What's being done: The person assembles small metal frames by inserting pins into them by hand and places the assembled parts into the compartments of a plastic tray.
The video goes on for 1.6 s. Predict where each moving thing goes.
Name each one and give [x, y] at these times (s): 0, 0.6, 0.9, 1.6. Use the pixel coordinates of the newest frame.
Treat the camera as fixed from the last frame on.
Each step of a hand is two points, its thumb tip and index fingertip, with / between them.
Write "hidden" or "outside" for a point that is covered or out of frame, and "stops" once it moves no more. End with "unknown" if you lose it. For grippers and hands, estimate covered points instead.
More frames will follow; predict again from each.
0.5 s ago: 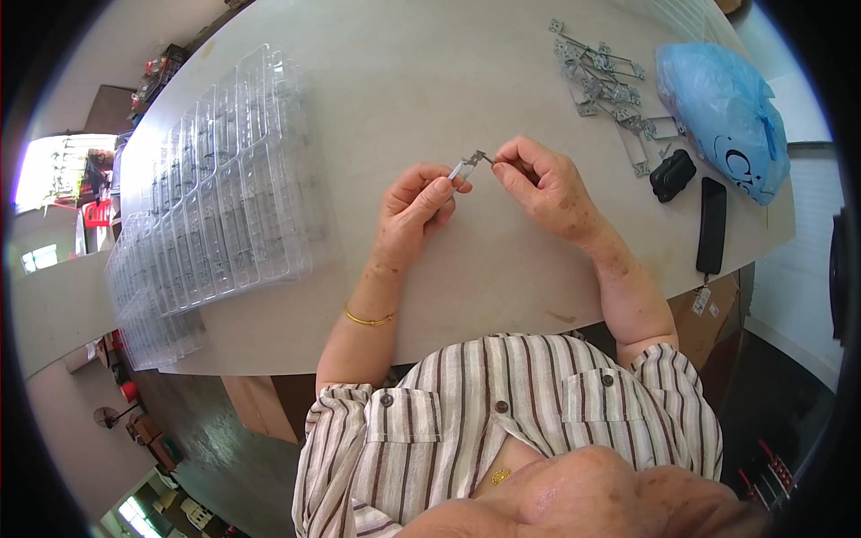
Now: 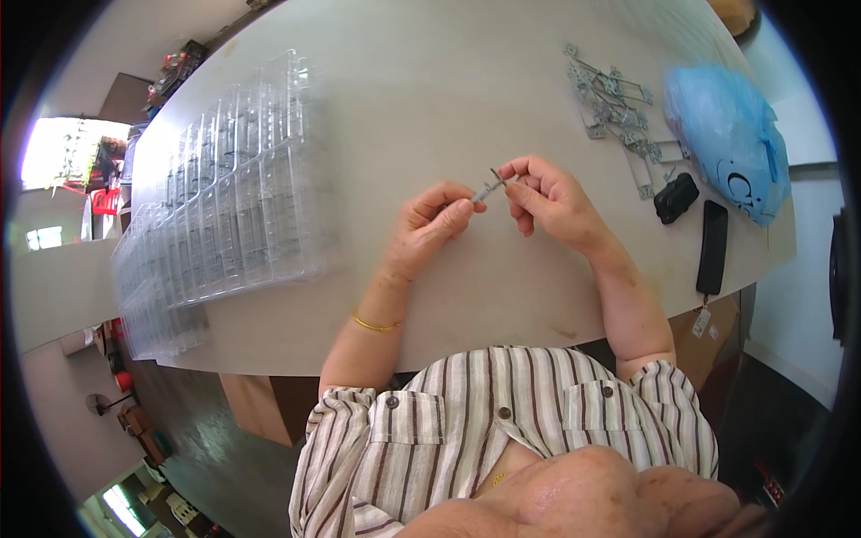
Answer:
small metal frame with pin: [486, 191] [508, 217] [512, 232] [478, 184]
left hand: [468, 202]/[479, 209] [489, 223]/[495, 232] [493, 234]/[499, 242] [456, 194]/[468, 198]
right hand: [510, 185]/[501, 180] [517, 190]/[518, 199] [523, 178]/[526, 189] [506, 193]/[503, 196]

